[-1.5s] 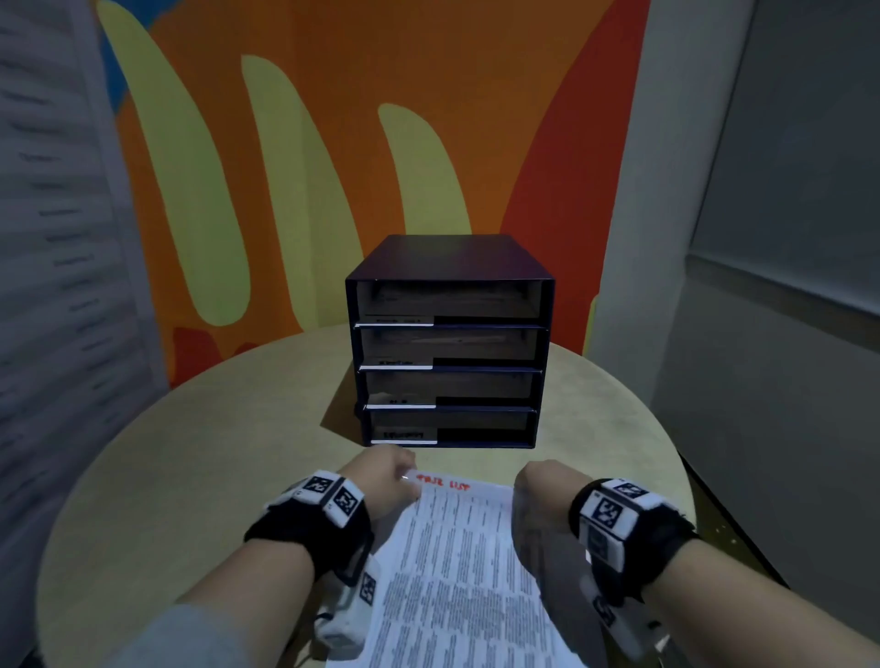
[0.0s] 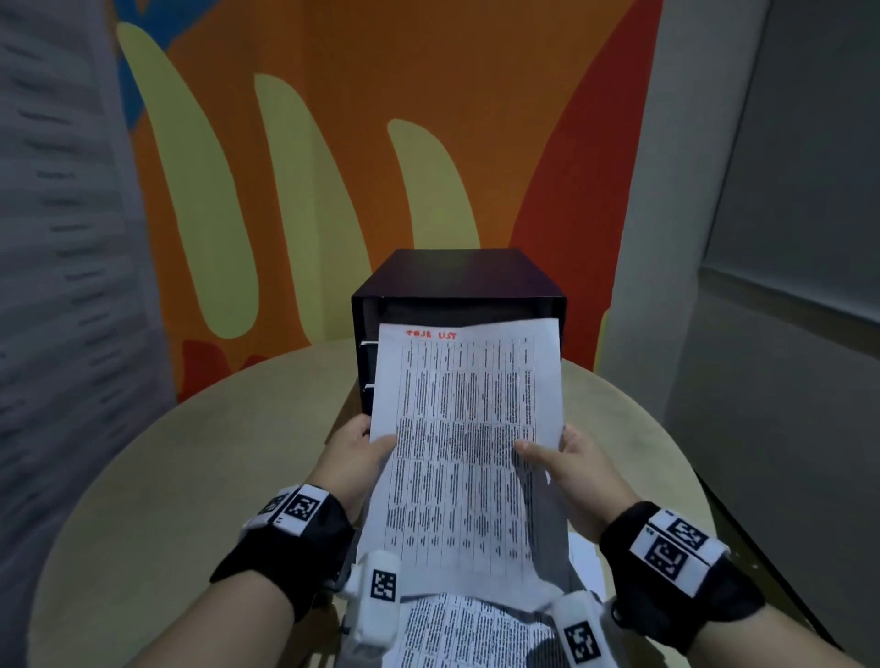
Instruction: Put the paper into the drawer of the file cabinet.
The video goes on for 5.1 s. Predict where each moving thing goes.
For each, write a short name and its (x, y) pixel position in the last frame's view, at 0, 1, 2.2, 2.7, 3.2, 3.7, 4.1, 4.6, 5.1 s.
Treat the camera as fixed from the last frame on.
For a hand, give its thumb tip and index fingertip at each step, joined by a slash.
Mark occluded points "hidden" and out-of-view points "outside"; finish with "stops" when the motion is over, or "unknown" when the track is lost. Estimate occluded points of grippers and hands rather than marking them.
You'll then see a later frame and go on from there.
printed papers headed TASK LIST in red: (465, 457) (461, 528) (468, 363) (457, 331) (468, 317) (465, 324) hidden hidden hidden
left hand: (393, 438)/(400, 428) (374, 524)/(398, 501) (469, 445)/(468, 393) (432, 351)/(455, 331) (429, 328)/(445, 331) (428, 330)/(425, 337) (433, 329)/(426, 344) stops
right hand: (519, 445)/(509, 425) (532, 518)/(515, 514) (530, 371)/(523, 377) (479, 347)/(485, 344) (515, 330)/(499, 335) (496, 331)/(501, 343) stops

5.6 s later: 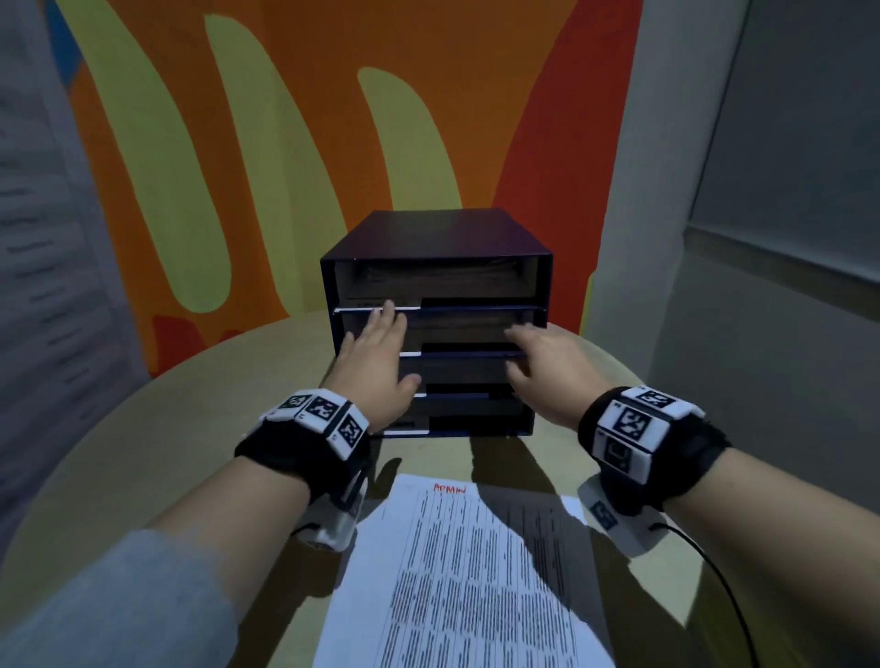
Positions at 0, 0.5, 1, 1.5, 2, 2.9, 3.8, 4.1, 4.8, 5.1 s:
printed paper headed ADMIN in red: (474, 592) (474, 592) (453, 583) (468, 548) (459, 566) (451, 432) (447, 388) (445, 366) (446, 338) (446, 335)
left hand: (418, 371)/(403, 310) (417, 532)/(412, 456) (391, 456)/(386, 463) (374, 436)/(378, 453) (381, 494)/(394, 469) (376, 391)/(356, 367) (427, 474)/(426, 369) (432, 429)/(418, 344) (402, 360)/(423, 357) (420, 344)/(423, 354)
right hand: (509, 359)/(505, 330) (540, 524)/(552, 497) (537, 515)/(549, 497) (549, 434)/(553, 440) (526, 493)/(505, 487) (519, 407)/(520, 403) (494, 366)/(511, 382) (508, 399)/(514, 370) (492, 368)/(481, 363) (467, 347)/(475, 348)

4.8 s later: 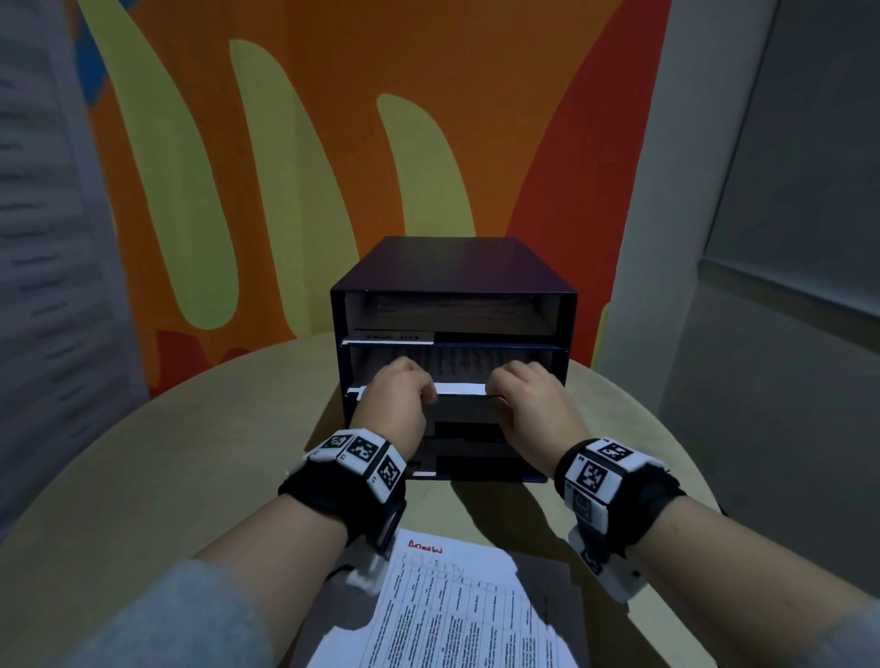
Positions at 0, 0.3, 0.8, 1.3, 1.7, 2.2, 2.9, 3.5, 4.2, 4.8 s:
printed paper without a heading: (467, 620) (467, 620) (467, 620) (467, 620) (467, 620) (467, 620) (467, 620) outside (458, 648) (464, 652)
left hand: (411, 398)/(433, 395) (431, 381)/(433, 391) (424, 375)/(415, 389) (428, 376)/(420, 386) (427, 376)/(417, 393) (432, 377)/(418, 394) (404, 560)/(396, 494) (389, 564)/(385, 540) (350, 465)/(354, 450) (378, 577)/(375, 542)
right hand: (507, 410)/(496, 405) (482, 386)/(489, 387) (474, 373)/(484, 393) (478, 371)/(487, 391) (479, 376)/(489, 393) (493, 379)/(495, 388) (532, 560)/(557, 545) (546, 600)/(551, 539) (553, 472)/(526, 446) (542, 564)/(523, 558)

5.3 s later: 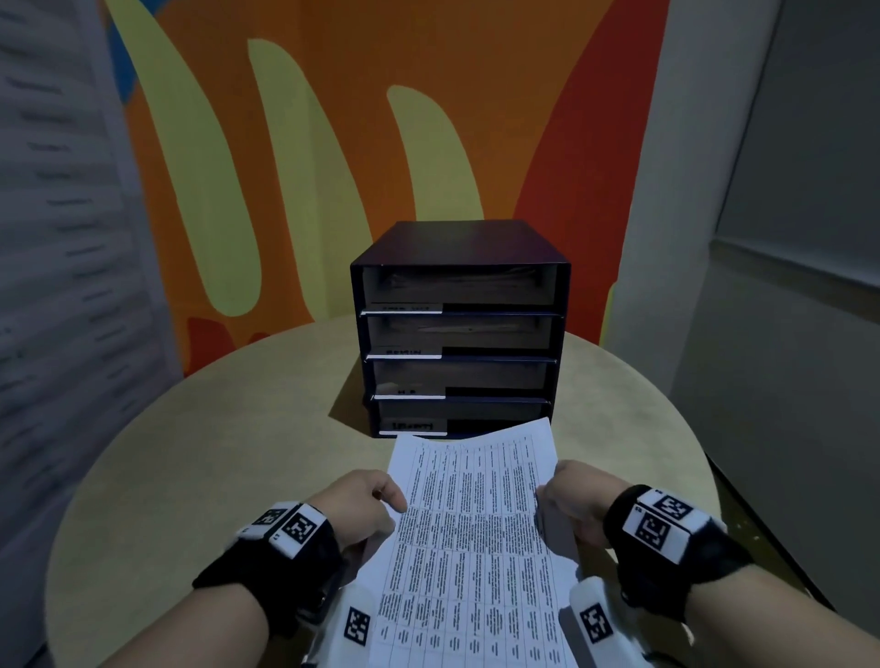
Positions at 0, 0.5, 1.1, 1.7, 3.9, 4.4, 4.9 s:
printed paper without a heading: (470, 544) (461, 534) (468, 500) (472, 458) hidden hidden hidden
left hand: (375, 527)/(396, 513) (380, 522)/(400, 504) (390, 458)/(407, 438) (451, 494)/(450, 443) unknown
right hand: (539, 496)/(531, 489) (524, 474)/(523, 472) (539, 462)/(543, 459) (514, 434)/(523, 436) (468, 441)/(478, 443) (475, 433)/(489, 440) (502, 438)/(512, 446)

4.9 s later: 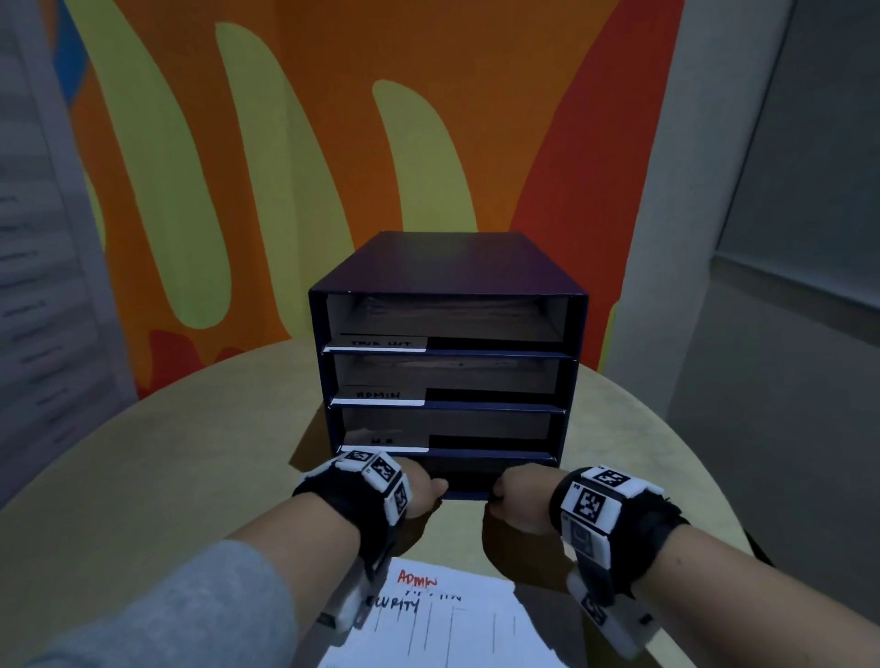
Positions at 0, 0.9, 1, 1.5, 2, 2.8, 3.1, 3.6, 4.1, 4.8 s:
printed papers headed SECURITY in black: (447, 638) (447, 638) (447, 638) (444, 631) (464, 544) (458, 459) (457, 554) (449, 565) stops
left hand: (445, 472)/(409, 488) outside/(355, 588) (364, 662)/(351, 587) (352, 557)/(340, 558) (370, 506)/(369, 468) (351, 455)/(359, 425) (374, 565)/(378, 546) (366, 588)/(356, 581) (358, 596)/(351, 573) (377, 595)/(364, 572)
right hand: (497, 501)/(509, 507) (539, 663)/(548, 585) (539, 655)/(550, 585) (534, 599)/(547, 583) (573, 486)/(559, 450) (563, 470)/(543, 432) (533, 563)/(508, 557) (534, 567)/(536, 575) (544, 587)/(541, 593) (548, 601)/(546, 606)

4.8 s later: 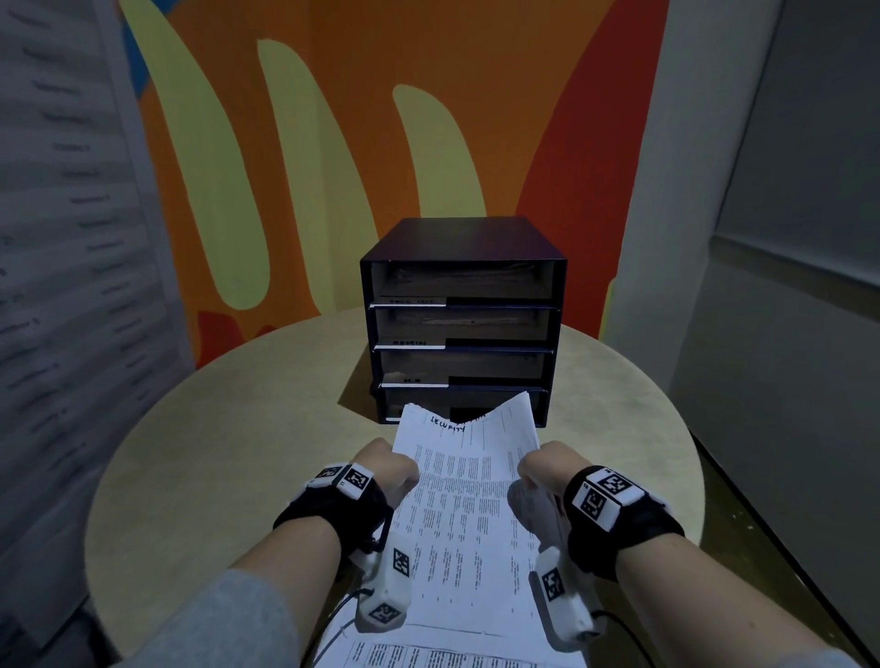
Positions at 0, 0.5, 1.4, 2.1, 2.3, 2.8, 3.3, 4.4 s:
printed papers headed SECURITY in black: (467, 510) (456, 514) (467, 505) (461, 489) (462, 488) (452, 460) (456, 431) (471, 405)
left hand: (412, 485)/(400, 479) (382, 379)/(381, 323) (416, 456)/(393, 429) (381, 474)/(373, 471) (381, 475)/(371, 474) (388, 442)/(381, 448) (389, 436)/(388, 421) (422, 421)/(428, 413)
right hand: (536, 479)/(534, 481) (534, 479)/(533, 478) (538, 473)/(531, 472) (527, 473)/(530, 477) (524, 474)/(529, 474) (521, 461)/(530, 453) (514, 441)/(513, 432) (520, 421)/(521, 419)

